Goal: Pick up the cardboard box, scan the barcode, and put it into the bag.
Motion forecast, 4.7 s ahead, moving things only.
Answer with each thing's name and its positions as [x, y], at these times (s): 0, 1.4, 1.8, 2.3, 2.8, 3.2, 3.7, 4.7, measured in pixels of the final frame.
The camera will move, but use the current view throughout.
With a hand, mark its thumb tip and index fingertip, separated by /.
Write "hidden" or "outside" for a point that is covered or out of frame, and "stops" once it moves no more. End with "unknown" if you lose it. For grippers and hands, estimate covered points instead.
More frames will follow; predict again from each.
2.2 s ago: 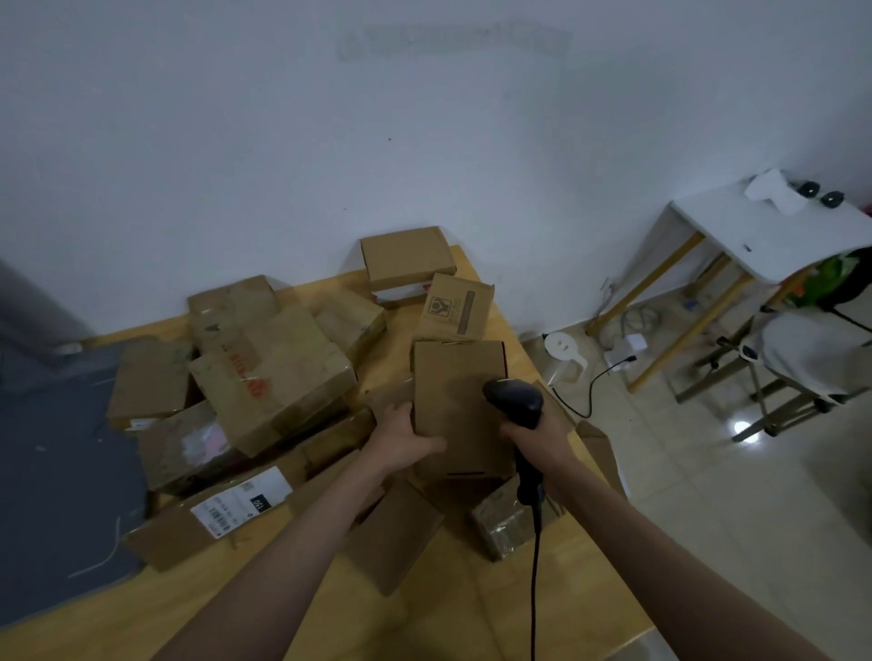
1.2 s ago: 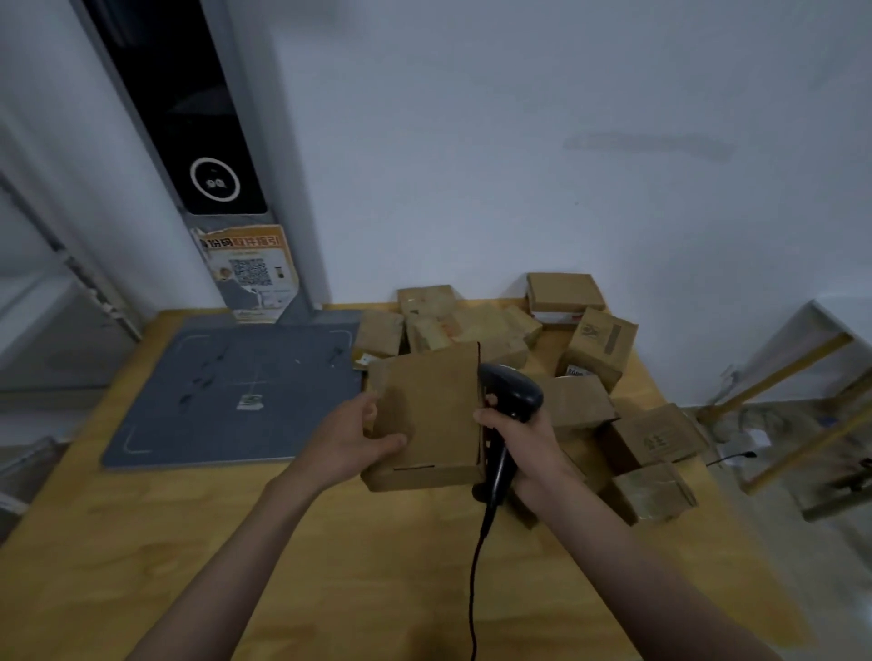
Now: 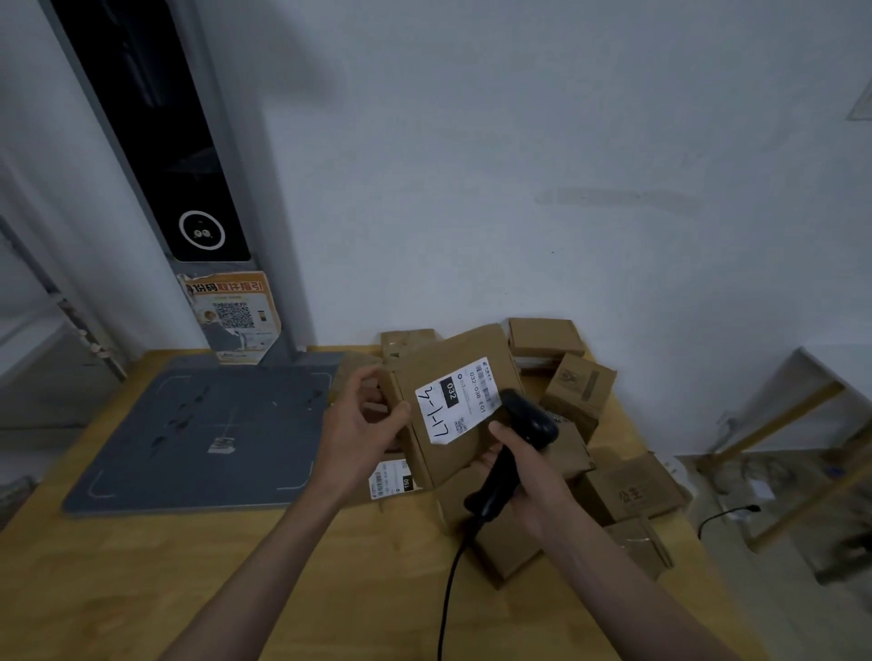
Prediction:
black handheld barcode scanner: [514, 447] [490, 453] [496, 460] [570, 454] [598, 582] outside outside hidden
flat cardboard box with handwritten label: [454, 403] [415, 425] [420, 430] [452, 502] [463, 592] outside outside outside
left hand: [409, 401]/[387, 366] [379, 397]/[393, 372] [384, 400]/[399, 374] [401, 481]/[413, 451] [396, 558]/[421, 528] outside outside outside
right hand: [486, 432]/[498, 423] [498, 462]/[483, 431] [502, 466]/[488, 437] [544, 458]/[550, 444] [554, 587]/[565, 545] outside outside unknown

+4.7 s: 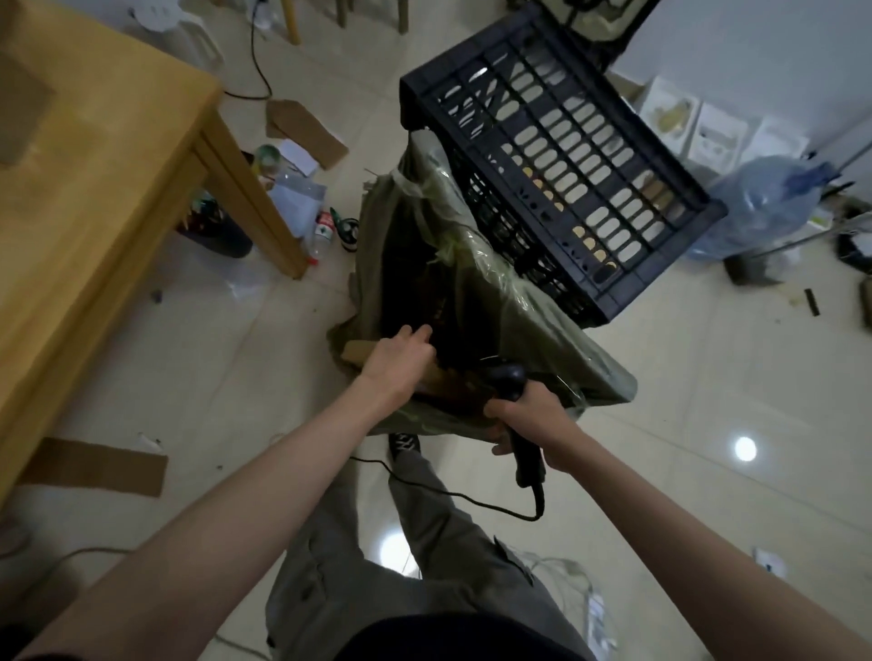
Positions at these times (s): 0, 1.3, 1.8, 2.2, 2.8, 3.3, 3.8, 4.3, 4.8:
black handheld barcode scanner: [516, 412] [350, 350] outside outside outside outside outside outside outside
flat cardboard box with handwritten label: [416, 373] [379, 399] [379, 399] [379, 399] hidden hidden hidden hidden hidden
left hand: [413, 366]/[427, 348] [209, 406]/[221, 346] outside outside outside outside outside outside unknown
right hand: [487, 412]/[491, 406] [306, 358]/[317, 353] outside outside outside outside outside outside unknown

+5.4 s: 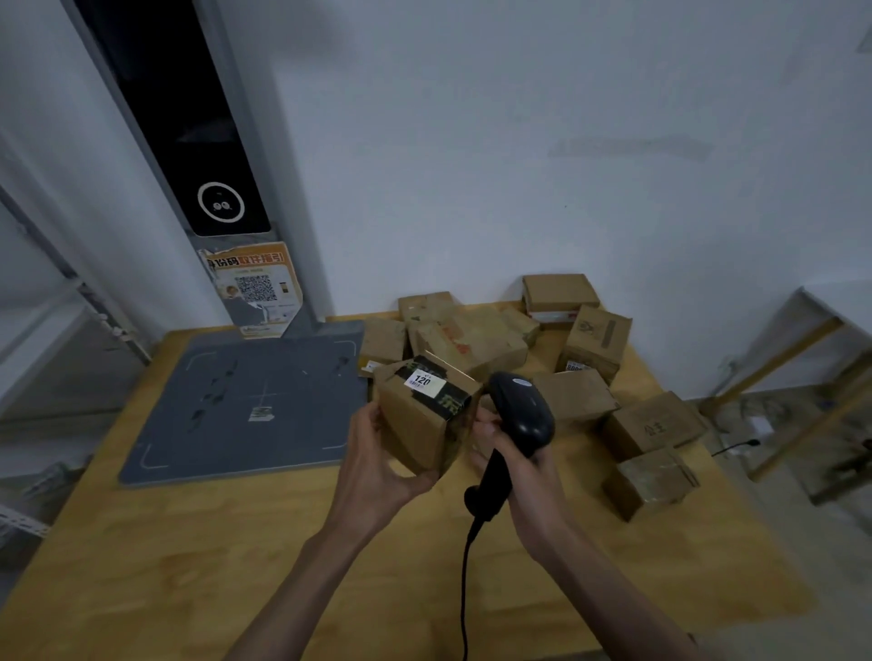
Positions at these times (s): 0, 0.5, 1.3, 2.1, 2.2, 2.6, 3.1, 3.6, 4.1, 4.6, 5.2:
black handheld barcode scanner: [512, 433] [536, 458] [540, 444] [522, 490] [524, 491] [532, 499] [581, 491] outside outside outside outside
small cardboard box with black side: [426, 413] [464, 476] [473, 447] [464, 460] [467, 460] [476, 465] [501, 475] [629, 640] outside outside outside
left hand: [444, 477]/[394, 403] [470, 472]/[444, 449] [517, 487]/[471, 434] [448, 506]/[463, 418] [453, 505]/[469, 417] [461, 503]/[486, 419] [490, 522]/[517, 440] outside/[660, 617] outside outside outside
right hand: [483, 427]/[483, 407] [502, 458]/[503, 457] [515, 461]/[514, 431] [530, 515]/[510, 460] [531, 515]/[512, 460] [539, 519]/[522, 463] [586, 524]/[577, 474] outside outside outside outside

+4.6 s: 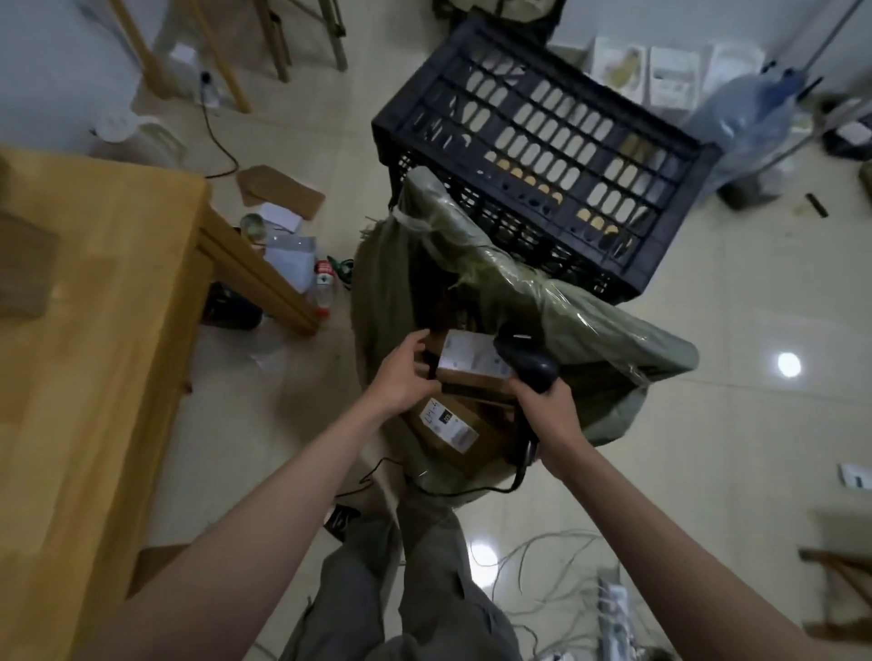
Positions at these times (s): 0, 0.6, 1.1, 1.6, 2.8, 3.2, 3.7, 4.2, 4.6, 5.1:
black handheld barcode scanner: [529, 379] [494, 486] [467, 494] [478, 494] [309, 522] outside outside outside outside outside
green woven sack: [504, 334] [504, 334] [510, 344] [477, 342] [454, 435] [454, 435] [454, 435] hidden hidden hidden
left hand: [441, 388]/[426, 332] [390, 433]/[385, 421] [405, 450]/[399, 440] [344, 452]/[345, 443] [138, 601]/[103, 560] outside outside outside outside outside
right hand: [502, 380]/[512, 369] [477, 482]/[480, 482] [451, 492]/[455, 493] [452, 486]/[461, 475] [267, 539]/[271, 537] outside outside outside outside outside

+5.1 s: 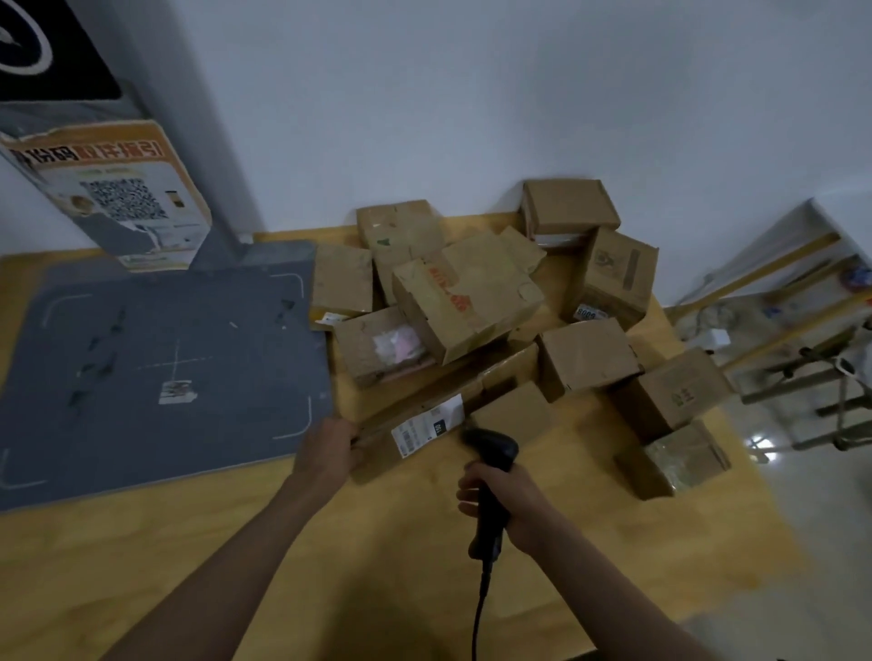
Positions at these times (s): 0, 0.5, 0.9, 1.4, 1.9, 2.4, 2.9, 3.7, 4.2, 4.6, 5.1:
black handheld barcode scanner: [492, 477] [422, 558] [365, 613] [338, 609] [202, 522] [150, 588] [144, 611] [247, 632] outside outside outside
long narrow cardboard box: [439, 417] [386, 490] [359, 529] [327, 509] [239, 512] [120, 537] [113, 553] [262, 597] outside outside outside
left hand: [356, 451]/[355, 453] [296, 573]/[280, 588] [280, 644]/[279, 599] [267, 632]/[239, 542] [79, 618]/[96, 500] [6, 645]/[19, 517] outside/[12, 528] outside/[105, 586] outside outside outside
right hand: [463, 477]/[462, 474] [389, 559]/[392, 547] [331, 612]/[334, 598] [295, 623]/[298, 590] [213, 572]/[212, 539] [189, 617]/[135, 548] [181, 640]/[141, 583] outside outside outside outside

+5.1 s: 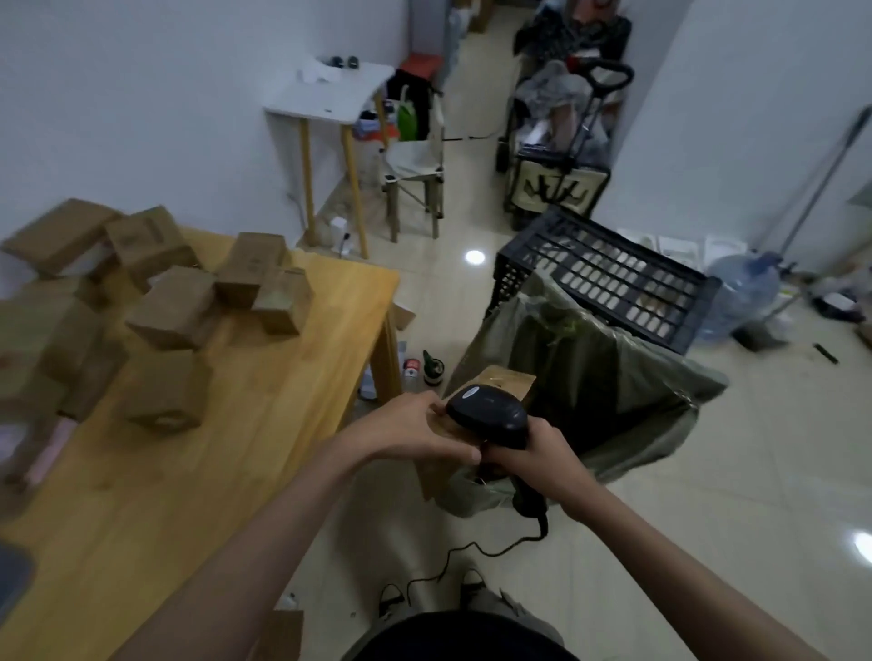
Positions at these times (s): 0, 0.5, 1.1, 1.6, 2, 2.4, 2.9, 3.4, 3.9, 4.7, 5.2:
black handheld barcode scanner: [493, 423] [546, 410] [590, 380] [589, 377] [525, 347] [396, 350] [232, 363] [190, 348] [184, 349] [167, 392] [198, 443]
long narrow cardboard box: [480, 397] [516, 401] [556, 401] [546, 393] hidden hidden hidden hidden hidden hidden hidden
small plain cardboard box: [168, 390] [168, 390] [168, 390] [168, 390] [168, 390] [168, 390] [168, 390] [168, 390] [161, 388] [143, 455] [147, 492]
left hand: [481, 453]/[452, 411] [533, 432]/[511, 403] [586, 405]/[560, 396] [551, 401]/[539, 393] [471, 382]/[457, 364] [333, 402]/[318, 382] [161, 456]/[137, 437] [139, 416]/[116, 411] [160, 392]/[119, 394] [126, 433]/[83, 462] [166, 475]/[86, 504]
right hand: [486, 453]/[486, 438] [539, 437]/[542, 423] [589, 395]/[590, 395] [581, 386]/[583, 388] [514, 356]/[515, 358] [378, 357]/[383, 363] [206, 380]/[213, 376] [169, 363]/[174, 354] [161, 358]/[168, 358] [146, 405]/[150, 410] [178, 460]/[184, 463]

